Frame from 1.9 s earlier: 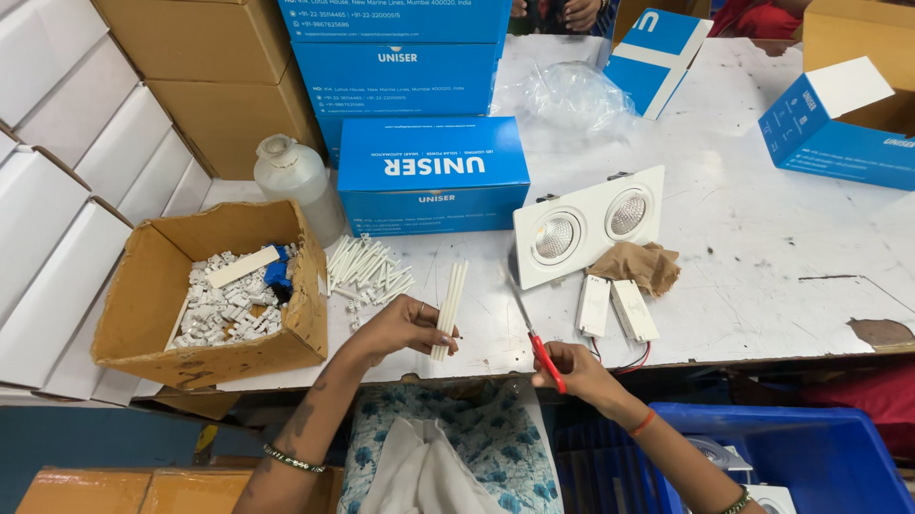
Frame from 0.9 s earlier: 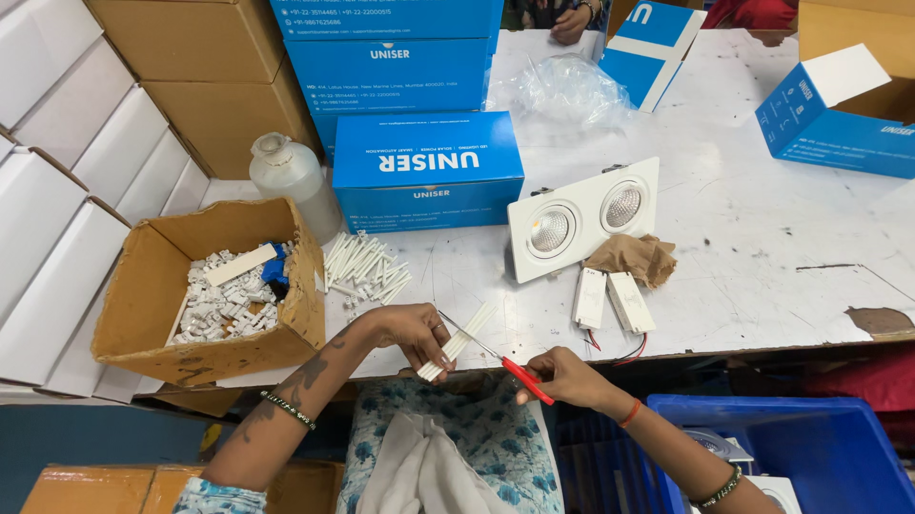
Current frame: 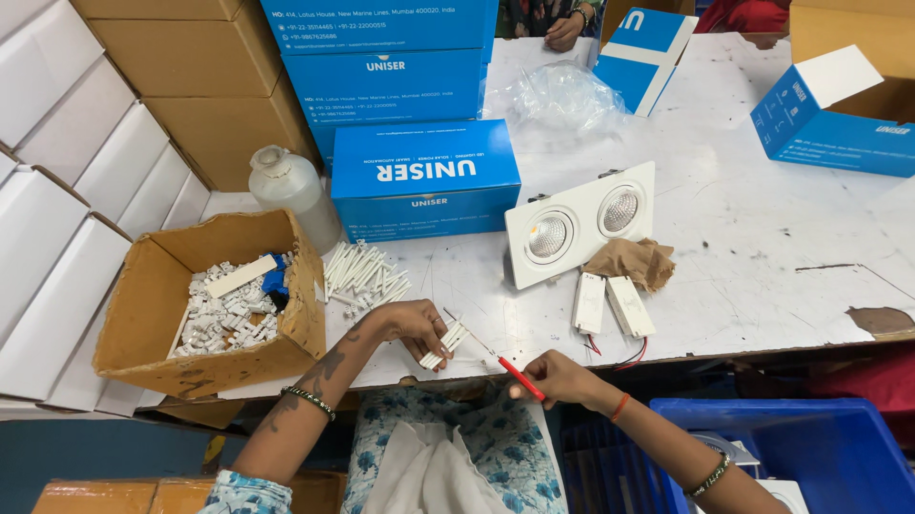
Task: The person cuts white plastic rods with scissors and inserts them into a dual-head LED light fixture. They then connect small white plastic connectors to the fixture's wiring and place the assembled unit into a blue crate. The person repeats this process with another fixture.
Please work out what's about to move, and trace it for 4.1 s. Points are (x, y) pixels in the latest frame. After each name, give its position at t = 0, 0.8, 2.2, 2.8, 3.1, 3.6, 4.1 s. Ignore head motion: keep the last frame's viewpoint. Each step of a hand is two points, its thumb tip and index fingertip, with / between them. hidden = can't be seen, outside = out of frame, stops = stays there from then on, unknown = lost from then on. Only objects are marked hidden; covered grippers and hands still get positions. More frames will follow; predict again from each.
red-handled scissors: (500, 360) (495, 348) (498, 301) (499, 295) stops
bundle of white plastic rods: (445, 346) (450, 346) (375, 278) hidden hidden hidden hidden
left hand: (442, 356)/(447, 354) (448, 357)/(453, 355) (380, 293)/(371, 296) (351, 269)/(356, 265) (351, 262)/(358, 258) (409, 263)/(412, 253) (411, 298)/(406, 280)
right hand: (508, 392)/(531, 399) (504, 383)/(527, 387) (529, 319)/(533, 316) (535, 307)/(534, 304) (540, 315)/(540, 297) (528, 307)/(522, 297) (454, 329)/(449, 319)

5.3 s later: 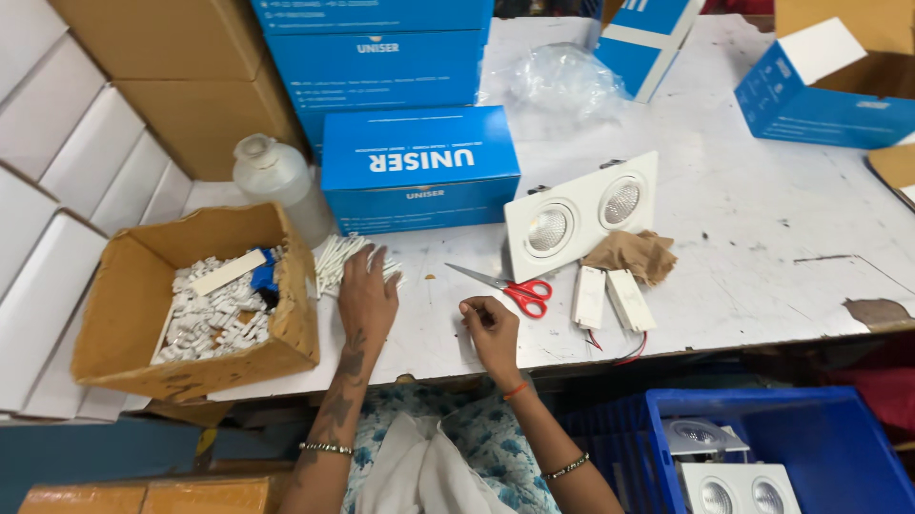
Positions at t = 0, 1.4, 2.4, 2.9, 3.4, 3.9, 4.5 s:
red-handled scissors: (505, 287) (512, 304) (239, 292) stops
dual-head LED light fixture: (582, 216) (582, 216) (582, 216) (587, 216) (501, 244) (505, 251) (511, 256)
brown cloth: (633, 254) (667, 258) (681, 273) (689, 250) (522, 264) (576, 200) (491, 293)
white LED driver box with wires: (589, 297) (589, 297) (589, 297) (589, 297) (578, 313) (578, 308) (563, 332)
white LED driver box with wires: (629, 300) (629, 300) (629, 300) (629, 300) (605, 295) (628, 302) (611, 319)
left hand: (398, 276)/(386, 251) (497, 305)/(505, 288) (365, 245)/(364, 222) (544, 241)/(531, 228) (464, 281)/(456, 271) (465, 291)/(460, 281) (468, 288)/(464, 278)
right hand: (462, 307)/(464, 307) (670, 266)/(671, 273) (694, 281)/(700, 274) (691, 259)/(691, 243) (519, 290)/(507, 278) (575, 202)/(574, 195) (493, 304)/(491, 299)

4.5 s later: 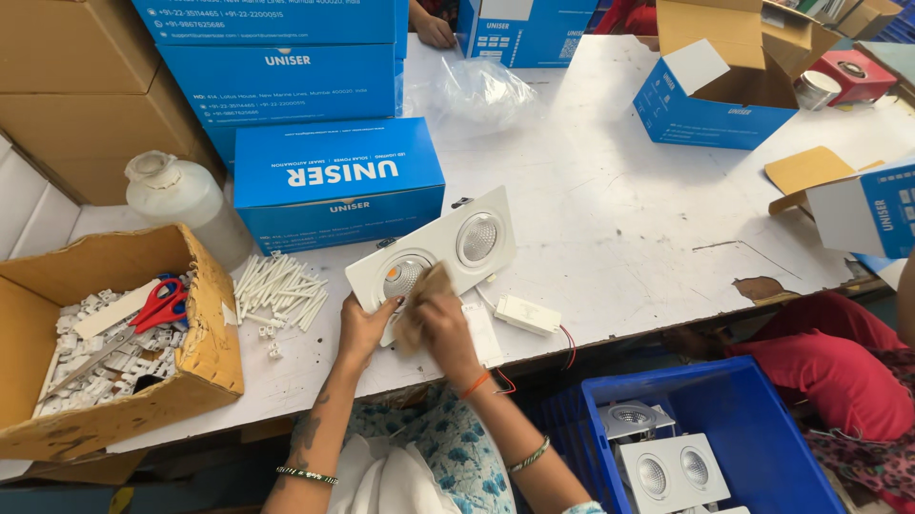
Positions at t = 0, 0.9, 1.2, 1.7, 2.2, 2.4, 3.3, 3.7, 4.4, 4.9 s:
brown cloth: (422, 300) (480, 273) (551, 229) (555, 243) stops
white LED driver box with wires: (485, 336) (485, 336) (485, 336) (485, 336) (455, 347) (461, 341) (461, 341) (452, 341) (429, 346) (427, 342)
white LED driver box with wires: (528, 316) (528, 316) (528, 316) (522, 312) (484, 337) stops
white plastic rod sleeve: hidden hidden hidden hidden hidden (309, 326) (526, 402) (485, 390) (481, 393) (466, 391)
left hand: (400, 298)/(396, 288) (402, 299)/(394, 289) (403, 296)/(393, 286) (328, 323)/(309, 303) (293, 324)/(293, 315) (320, 329)/(317, 326) (474, 401)/(483, 387) (459, 404)/(466, 389) (440, 398)/(444, 388) (439, 399)/(442, 392)
right hand: (426, 311)/(423, 307) (461, 294)/(462, 286) (558, 231)/(556, 223) (521, 300)/(547, 280) (465, 349)/(497, 318) (494, 358)/(497, 341) (510, 405)/(510, 387) (465, 387)/(467, 377) (478, 397)/(472, 377) (471, 390)/(462, 385)

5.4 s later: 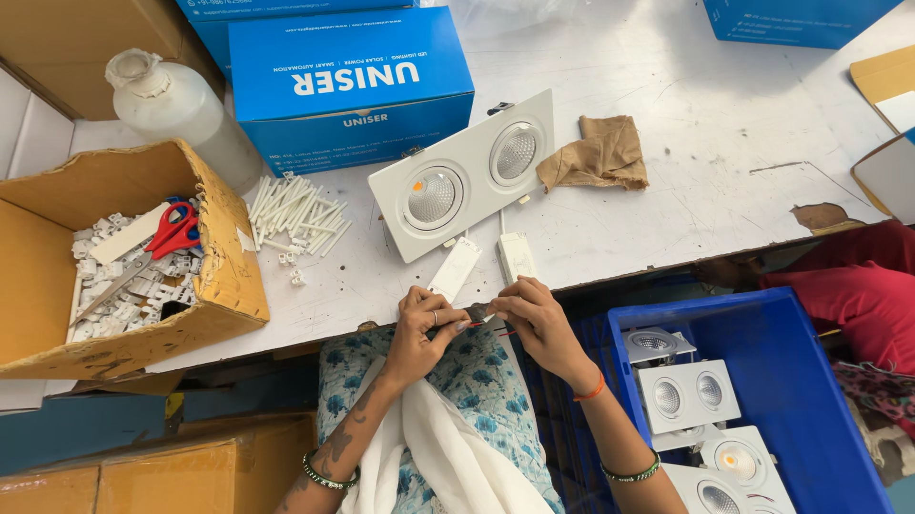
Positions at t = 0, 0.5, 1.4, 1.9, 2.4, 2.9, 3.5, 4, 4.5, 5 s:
white LED driver box with wires: (456, 268) (456, 269) (487, 275) (486, 271) (478, 271) (474, 271) (472, 272) (467, 267) (476, 269) (476, 269)
white plastic rod sleeve: (493, 317) (486, 323) (496, 330) (505, 310) (505, 307) (502, 311) (501, 318) (497, 337) stops
white plastic rod sleeve: hidden hidden hidden hidden hidden hidden hidden hidden (313, 228) (441, 272)
left hand: (466, 325)/(469, 317) (469, 326)/(471, 319) (473, 309)/(508, 279) (489, 303)/(501, 264) (492, 301)/(493, 263) (492, 306)/(491, 267) (489, 305)/(491, 266) (487, 308)/(493, 264) (400, 364)/(400, 346) (407, 357)/(416, 340)
right hand: (498, 316)/(489, 309) (483, 322)/(484, 315) (498, 336)/(503, 333) (505, 303)/(510, 299) (506, 300)/(501, 303) (501, 308)/(503, 307) (499, 314)/(499, 319) (504, 290)/(513, 287) (320, 240)/(321, 240) (372, 254)/(359, 245)

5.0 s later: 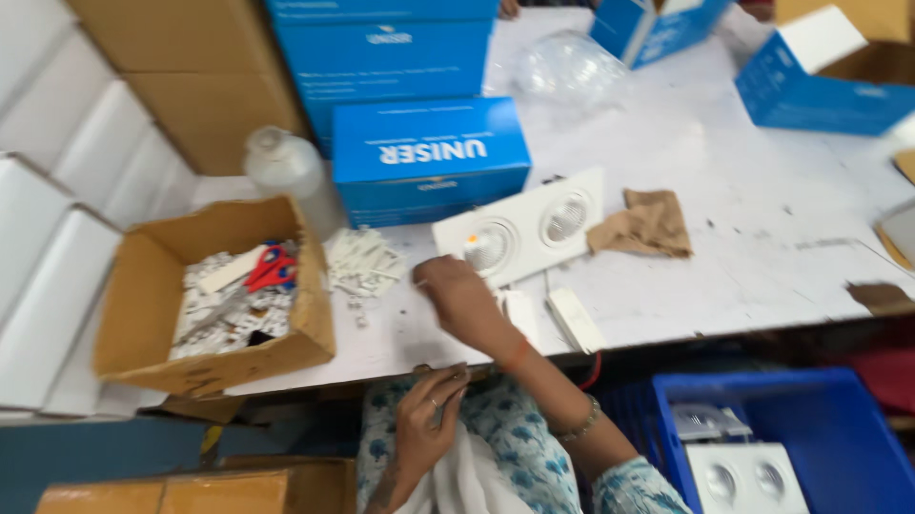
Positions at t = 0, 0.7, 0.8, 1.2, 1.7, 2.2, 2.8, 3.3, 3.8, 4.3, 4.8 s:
white LED driver box with wires: (575, 321) (572, 313) (558, 306) (557, 309) (549, 303) (550, 302) (550, 302) (537, 301) (530, 298) (541, 314) (542, 314)
white plastic rod sleeve: (490, 312) (683, 388) (673, 370) (645, 362) (625, 358) (631, 355) (621, 354) (630, 366) (604, 366) (590, 348) (594, 350)
left hand: (457, 390)/(467, 374) (585, 383)/(580, 381) (603, 378)/(607, 372) (606, 357)/(622, 351) (595, 349)/(599, 352) (592, 344)/(600, 347) (593, 346)/(601, 348) (573, 358)/(580, 354) (547, 352)/(572, 337) (539, 346)/(560, 311) (543, 347)/(558, 309)
right hand: (432, 291)/(423, 283) (683, 400)/(670, 384) (668, 380)/(658, 367) (641, 366)/(629, 356) (624, 359)/(618, 342) (628, 367)/(623, 341) (622, 364)/(616, 345) (614, 371)/(619, 366) (588, 370)/(594, 371) (577, 354)/(581, 354) (578, 354)/(583, 354)

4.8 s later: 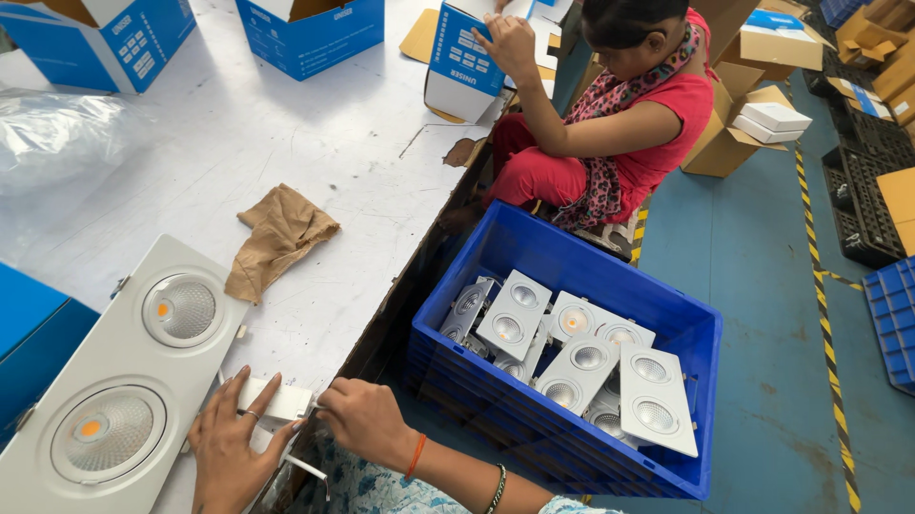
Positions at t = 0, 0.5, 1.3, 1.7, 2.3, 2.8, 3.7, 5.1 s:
white LED driver box with wires: (276, 400) (276, 395) (279, 394) (251, 406) (254, 417) (244, 407) (256, 401) (248, 402)
white plastic rod sleeve: (319, 405) (325, 404) (326, 408) (332, 425) hidden hidden hidden hidden
small white plastic connector: hidden hidden hidden hidden hidden outside (326, 399) (338, 383)
left hand: (300, 428)/(281, 384) (301, 425)/(282, 383) (302, 422)/(274, 381) (322, 444)/(339, 423) (311, 441)/(299, 424) (311, 422)/(311, 405) (316, 407)/(317, 398) (322, 402)/(324, 399)
right hand: (320, 413)/(326, 408) (319, 409)/(329, 402) (339, 407)/(337, 412) (357, 354)/(346, 354) outside outside (332, 392)/(326, 390) (336, 393)/(326, 380)

